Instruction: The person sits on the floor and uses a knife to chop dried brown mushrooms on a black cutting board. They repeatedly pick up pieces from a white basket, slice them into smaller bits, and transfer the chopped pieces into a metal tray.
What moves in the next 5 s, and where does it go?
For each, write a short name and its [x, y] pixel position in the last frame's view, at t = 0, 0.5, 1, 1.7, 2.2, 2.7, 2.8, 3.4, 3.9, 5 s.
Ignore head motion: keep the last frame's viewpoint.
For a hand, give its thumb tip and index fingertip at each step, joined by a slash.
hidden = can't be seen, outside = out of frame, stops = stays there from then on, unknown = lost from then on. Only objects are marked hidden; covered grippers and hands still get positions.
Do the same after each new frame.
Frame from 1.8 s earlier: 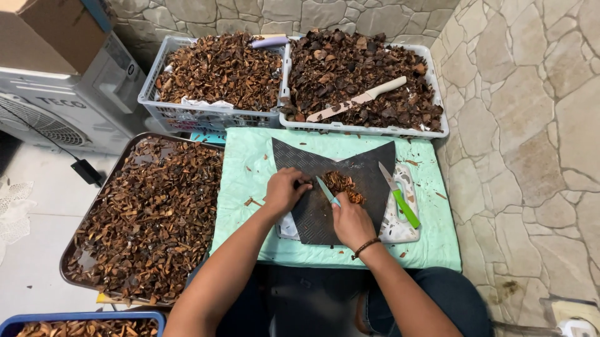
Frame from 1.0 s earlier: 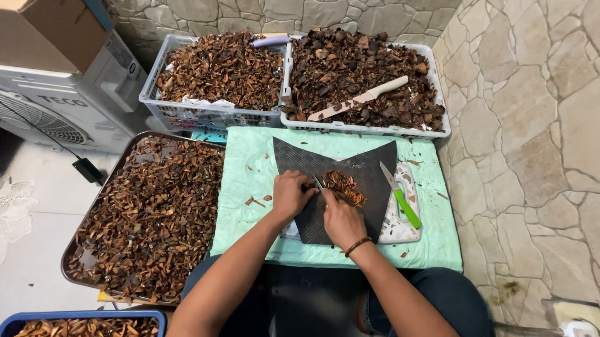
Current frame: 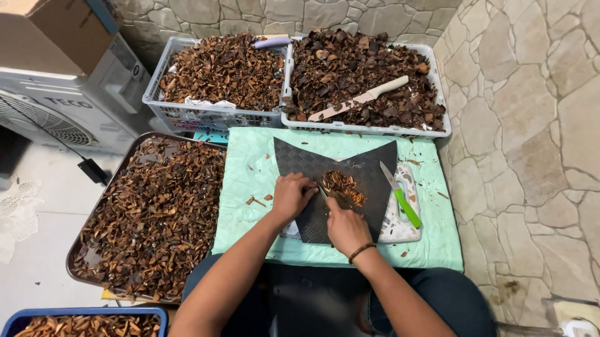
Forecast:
light blue paring knife: [328, 199] [326, 193] [322, 193] [327, 201] [322, 194] [321, 193] [320, 193] [326, 204] [329, 201] [369, 187]
left hand: [314, 191]/[313, 188] [313, 189]/[311, 185] [314, 188]/[312, 186] [313, 188]/[312, 186] [313, 189]/[312, 186] [312, 189]/[312, 187] [312, 190]/[312, 187] [311, 187]/[311, 184] [310, 187]/[309, 183] [261, 145]/[263, 137]
right hand: [330, 215]/[328, 203] [329, 205]/[324, 194] [327, 206]/[322, 193] [334, 216]/[331, 206] [326, 205]/[322, 194] [327, 205]/[321, 194] [326, 205]/[321, 194] [332, 217]/[330, 205] [335, 212]/[331, 201] [365, 201]/[371, 194]

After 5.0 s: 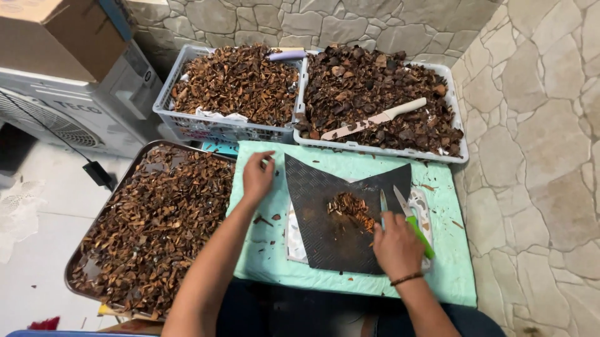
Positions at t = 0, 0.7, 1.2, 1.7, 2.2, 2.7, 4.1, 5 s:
light blue paring knife: [384, 217] [385, 213] [385, 213] [385, 213] [387, 222] [341, 228] [342, 225] [332, 218]
dark dried mushroom chunk: hidden hidden hidden [291, 121] [306, 202] [308, 199] [322, 204] [320, 202]
left hand: [271, 160]/[274, 152] [270, 106]/[282, 89] [273, 98]/[276, 99] [288, 121]/[293, 114] [310, 204]/[310, 194] [309, 204]/[310, 194] [324, 206]/[320, 202] [322, 206]/[319, 203]
right hand: [376, 226]/[383, 219] [331, 278]/[336, 278] [327, 283]/[336, 277] [348, 240]/[352, 249] [381, 228]/[385, 223] [341, 231]/[343, 221] [341, 232]/[339, 213] [331, 227]/[329, 211]

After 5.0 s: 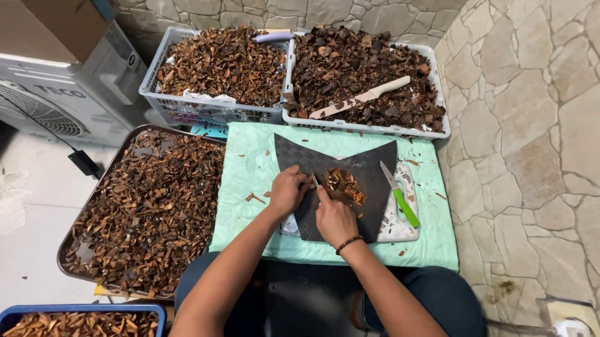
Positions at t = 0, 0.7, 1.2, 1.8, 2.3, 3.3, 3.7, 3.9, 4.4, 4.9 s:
light blue paring knife: [321, 192] [321, 194] [321, 193] [323, 199] [319, 194] [337, 198] [324, 193] [320, 193] [318, 189] [316, 189]
right hand: [320, 204]/[318, 189] [320, 203]/[317, 192] [320, 204]/[318, 193] [324, 211]/[322, 198] [316, 206]/[315, 190] [337, 207]/[334, 191] [325, 203]/[322, 186] [321, 203]/[317, 186] stops

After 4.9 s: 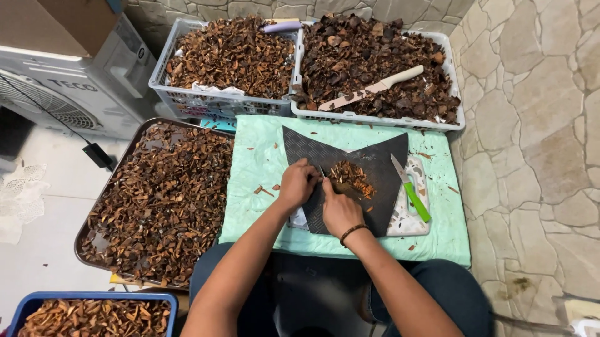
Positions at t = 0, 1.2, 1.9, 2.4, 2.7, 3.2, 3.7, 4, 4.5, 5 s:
light blue paring knife: [325, 183] [328, 188] [328, 191] [345, 198] [341, 195] [338, 193] [342, 192] [339, 194] stops
right hand: [328, 198]/[326, 180] [329, 210]/[327, 189] [333, 213]/[329, 192] [342, 206]/[347, 198] [340, 201]/[342, 195] [339, 199]/[340, 193] [341, 200]/[343, 192] [340, 204]/[343, 198] stops

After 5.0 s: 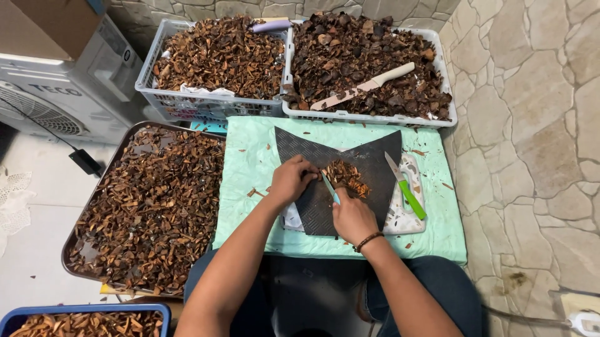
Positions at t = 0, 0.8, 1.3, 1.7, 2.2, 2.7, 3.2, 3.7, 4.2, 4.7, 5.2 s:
light blue paring knife: [334, 195] [325, 185] [321, 184] [320, 186] [322, 188] [320, 188] [328, 191] [328, 194] [325, 193] [321, 184] [325, 187]
right hand: [335, 205]/[337, 195] [328, 197]/[324, 183] [325, 203]/[322, 185] [322, 204]/[321, 185] [325, 211]/[322, 191] [321, 206]/[319, 188] [328, 202]/[326, 188] [329, 205]/[326, 192] [327, 205]/[324, 192] [322, 201]/[320, 186] [330, 208]/[326, 188]

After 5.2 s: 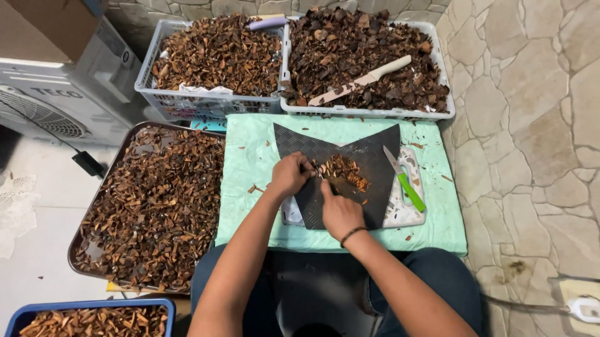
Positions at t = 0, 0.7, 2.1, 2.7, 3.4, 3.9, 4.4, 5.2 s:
light blue paring knife: [324, 183] [334, 187] [327, 185] [324, 185] [322, 178] [318, 181] [378, 165] [376, 172]
left hand: [312, 174]/[310, 171] [312, 174]/[311, 166] [313, 174]/[312, 171] [312, 175]/[311, 172] [313, 175]/[312, 172] [310, 174]/[308, 172] [323, 174]/[322, 172] [260, 138]/[256, 129]
right hand: [329, 203]/[325, 183] [333, 195]/[334, 185] [327, 195]/[325, 180] [326, 197]/[323, 185] [325, 193]/[321, 184] [326, 198]/[320, 182] [371, 174]/[376, 165] [368, 182]/[379, 168]

